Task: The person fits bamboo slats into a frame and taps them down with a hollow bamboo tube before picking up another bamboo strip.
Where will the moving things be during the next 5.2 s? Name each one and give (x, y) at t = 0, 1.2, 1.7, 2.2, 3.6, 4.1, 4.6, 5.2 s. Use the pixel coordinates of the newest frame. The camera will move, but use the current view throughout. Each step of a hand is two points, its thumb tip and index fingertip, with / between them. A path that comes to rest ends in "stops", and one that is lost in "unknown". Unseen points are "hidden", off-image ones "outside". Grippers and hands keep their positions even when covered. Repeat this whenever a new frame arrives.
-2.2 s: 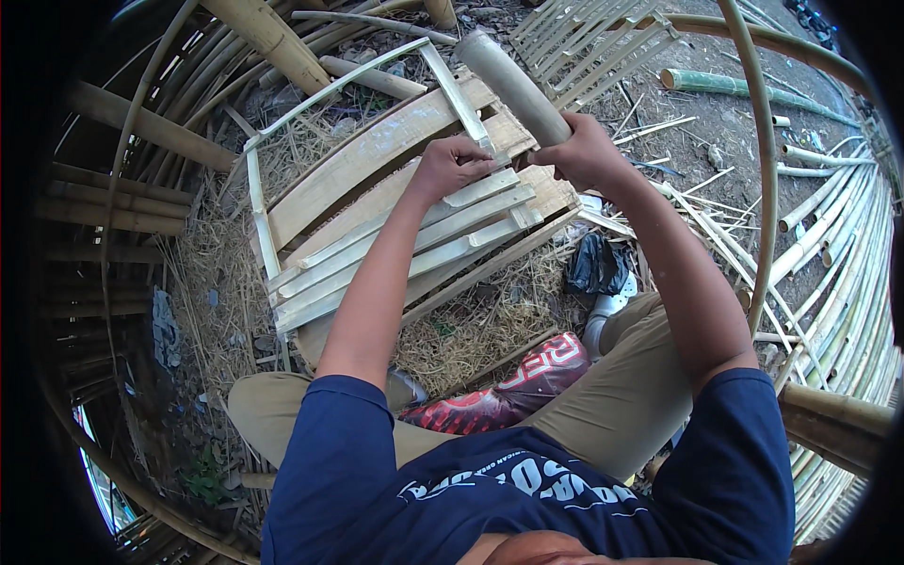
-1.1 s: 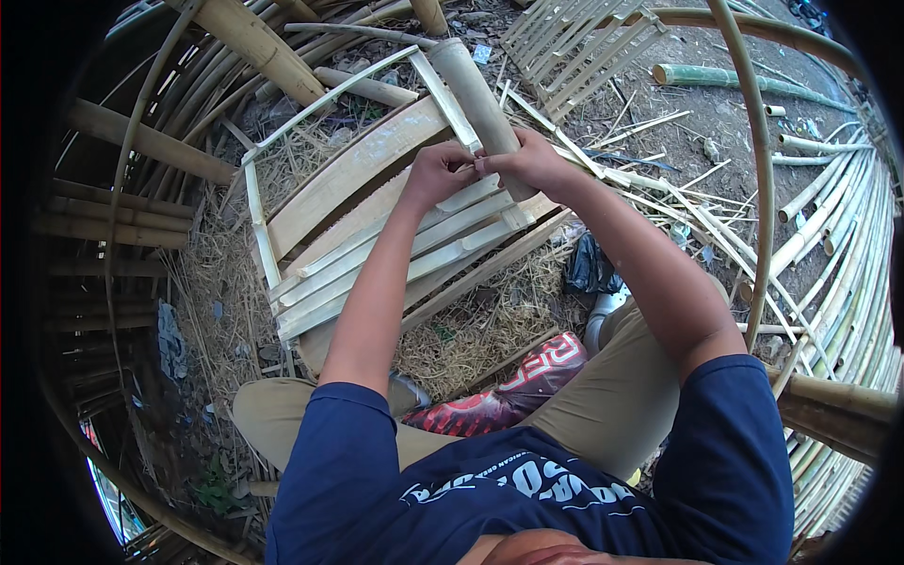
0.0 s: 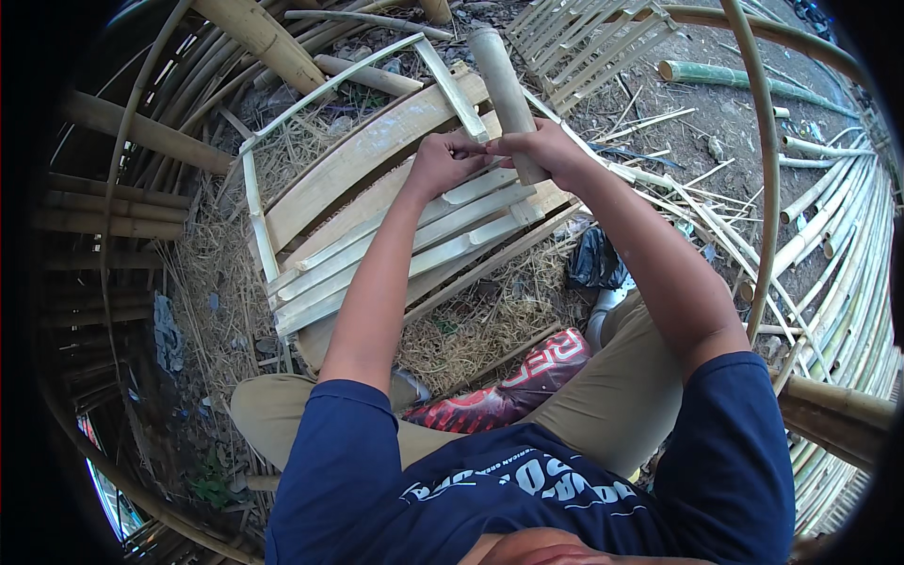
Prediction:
short thick bamboo tube: (508, 106) (523, 98) (525, 105) (513, 104) (518, 91) (519, 92) (525, 97) (544, 148)
right hand: (494, 149)/(501, 134) (505, 136)/(514, 127) (508, 140)/(518, 138) (500, 142)/(508, 141) (498, 129)/(508, 121) (501, 129)/(509, 122) (517, 141)/(527, 130) (572, 193)/(584, 173)

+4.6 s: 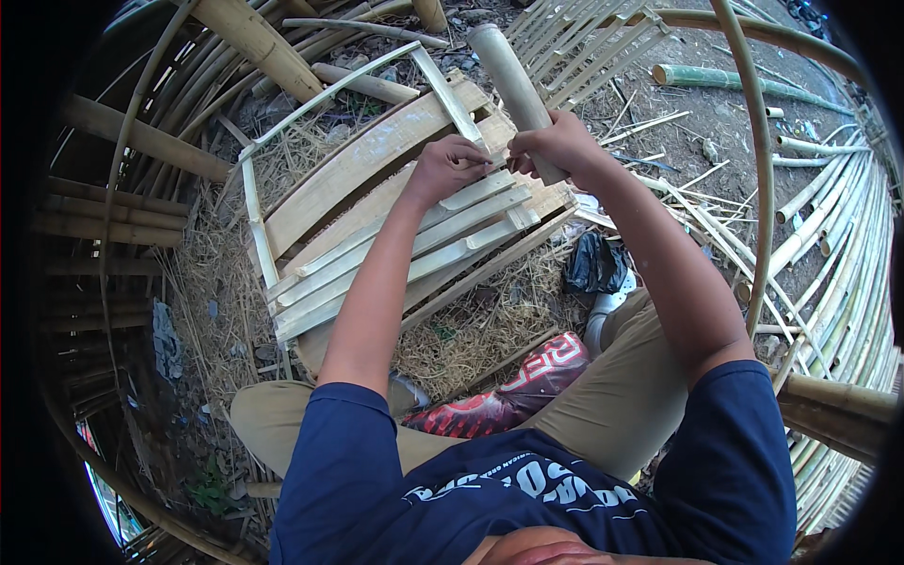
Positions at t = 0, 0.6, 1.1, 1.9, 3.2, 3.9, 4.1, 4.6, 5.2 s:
short thick bamboo tube: (518, 103) (538, 154) (541, 153) (545, 168) (530, 153) (539, 154) (528, 148) (540, 166) (539, 165)
right hand: (511, 147)/(521, 136) (566, 197)/(578, 177) (571, 198)/(583, 174) (573, 199)/(582, 183) (576, 190)/(579, 172) (575, 192)/(581, 172) (572, 193)/(577, 173) (575, 198)/(580, 180) (567, 196)/(577, 174)

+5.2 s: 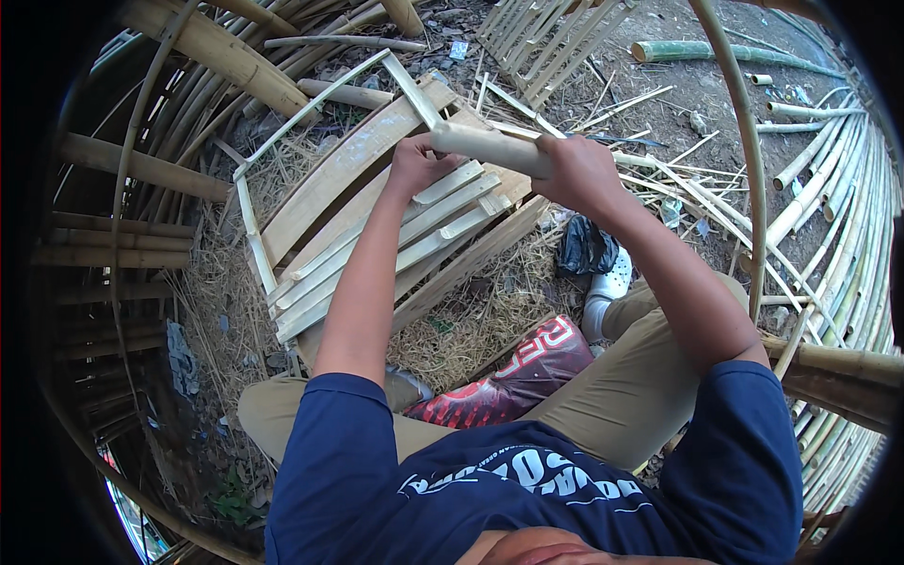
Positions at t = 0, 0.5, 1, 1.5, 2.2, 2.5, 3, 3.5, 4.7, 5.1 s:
short thick bamboo tube: (500, 151) (487, 144) (492, 149) (488, 144) (493, 149) (490, 146) (485, 142) (504, 155) (491, 143) (482, 125)
right hand: (532, 178)/(540, 155) (528, 185)/(542, 169) (529, 191)/(545, 174) (524, 186)/(541, 168) (529, 183)/(541, 162) (536, 182)/(544, 160) (537, 181)/(543, 160) (544, 174)/(550, 155) (533, 171)/(540, 153) (536, 168)/(541, 149)

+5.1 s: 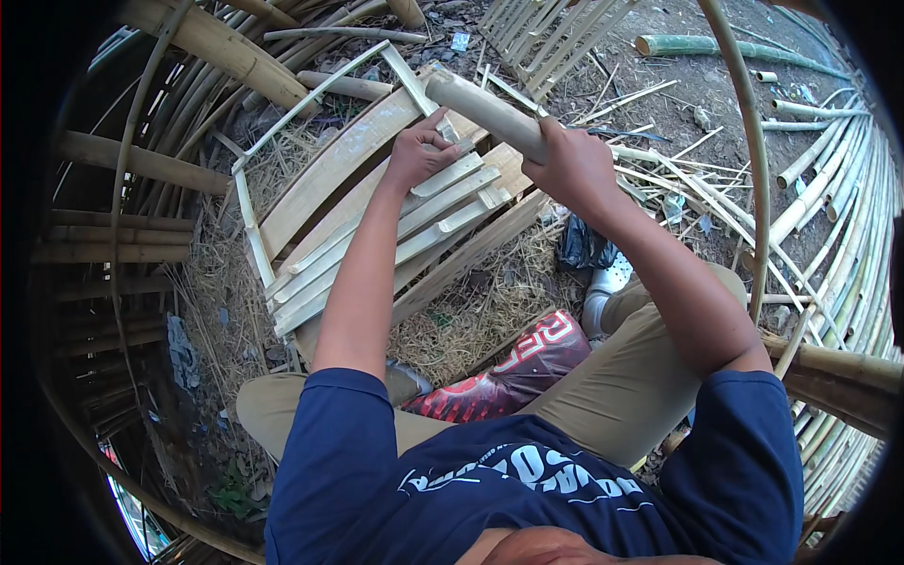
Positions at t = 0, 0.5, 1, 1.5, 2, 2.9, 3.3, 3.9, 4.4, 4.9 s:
short thick bamboo tube: (494, 117) (510, 131) (508, 129) (496, 112) (505, 123) (510, 138) (512, 136) (499, 141) stops
left hand: (463, 148)/(456, 152) (467, 149)/(458, 153) (471, 147)/(459, 153) (460, 151)/(453, 154) (466, 148)/(458, 153) (464, 151)/(453, 156) (419, 136)/(422, 124) (410, 191)/(399, 168) (417, 194)/(402, 173) (419, 196)/(403, 174)
right hand: (547, 162)/(553, 143) (549, 158)/(556, 144) (559, 150)/(557, 137) (550, 156)/(555, 141) (555, 155)/(554, 135) (553, 167)/(558, 148) (546, 178)/(560, 157) stops

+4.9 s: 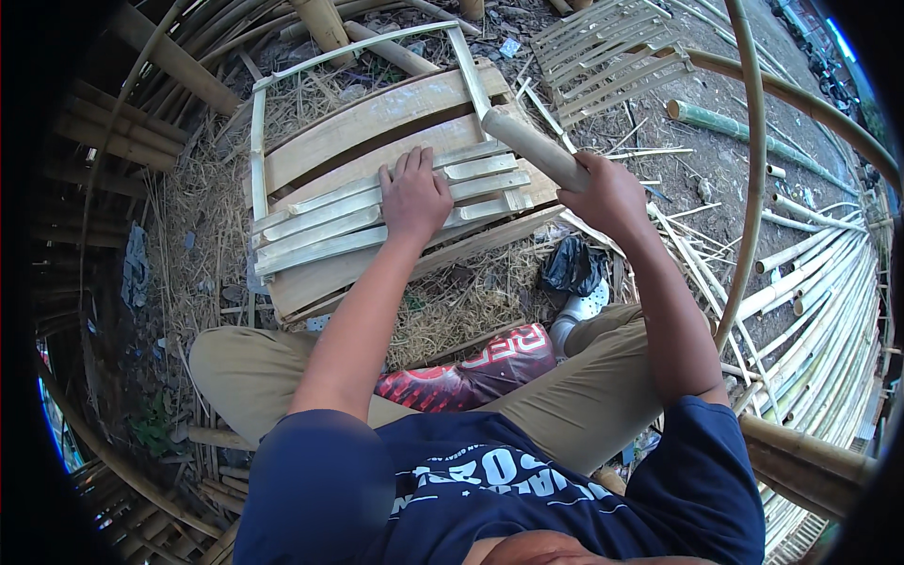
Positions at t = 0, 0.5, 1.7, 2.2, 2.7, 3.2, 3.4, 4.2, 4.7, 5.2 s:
short thick bamboo tube: (540, 151) (539, 129) (536, 146) (547, 120) (541, 166) (539, 160) (533, 160) (540, 160) (548, 127) (539, 159)
right hand: (566, 197)/(576, 163) (562, 181)/(577, 148) (559, 197)/(571, 167) (556, 181)/(586, 147) (558, 209)/(578, 189) (552, 200)/(573, 189) (550, 203)/(572, 193) (552, 202)/(575, 180) (571, 193)/(590, 177) (564, 202)/(583, 187)

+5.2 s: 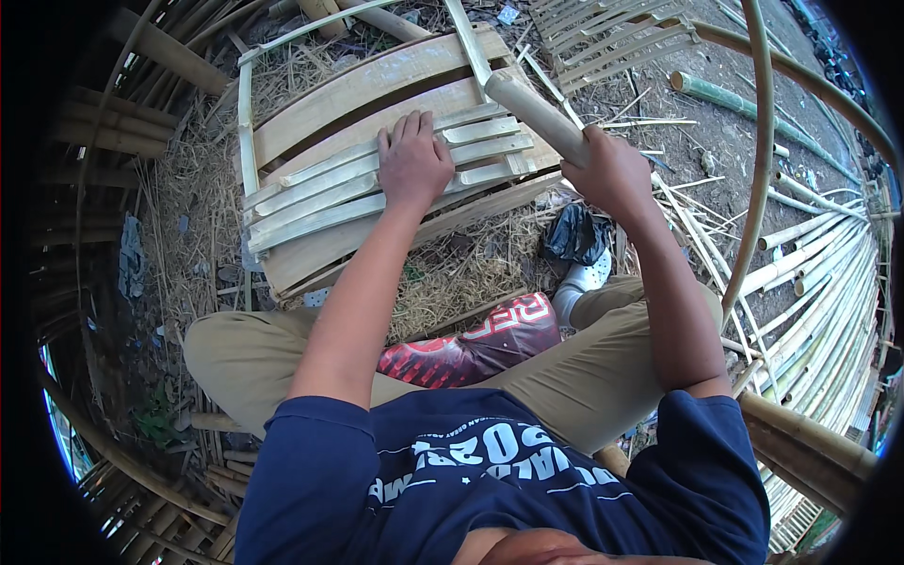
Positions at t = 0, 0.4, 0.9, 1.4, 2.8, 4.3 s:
right hand: (569, 167)/(588, 151) (567, 158)/(583, 144) (566, 144)/(586, 129) (568, 167)/(584, 147) (563, 173)/(583, 156) (574, 160)/(589, 147)

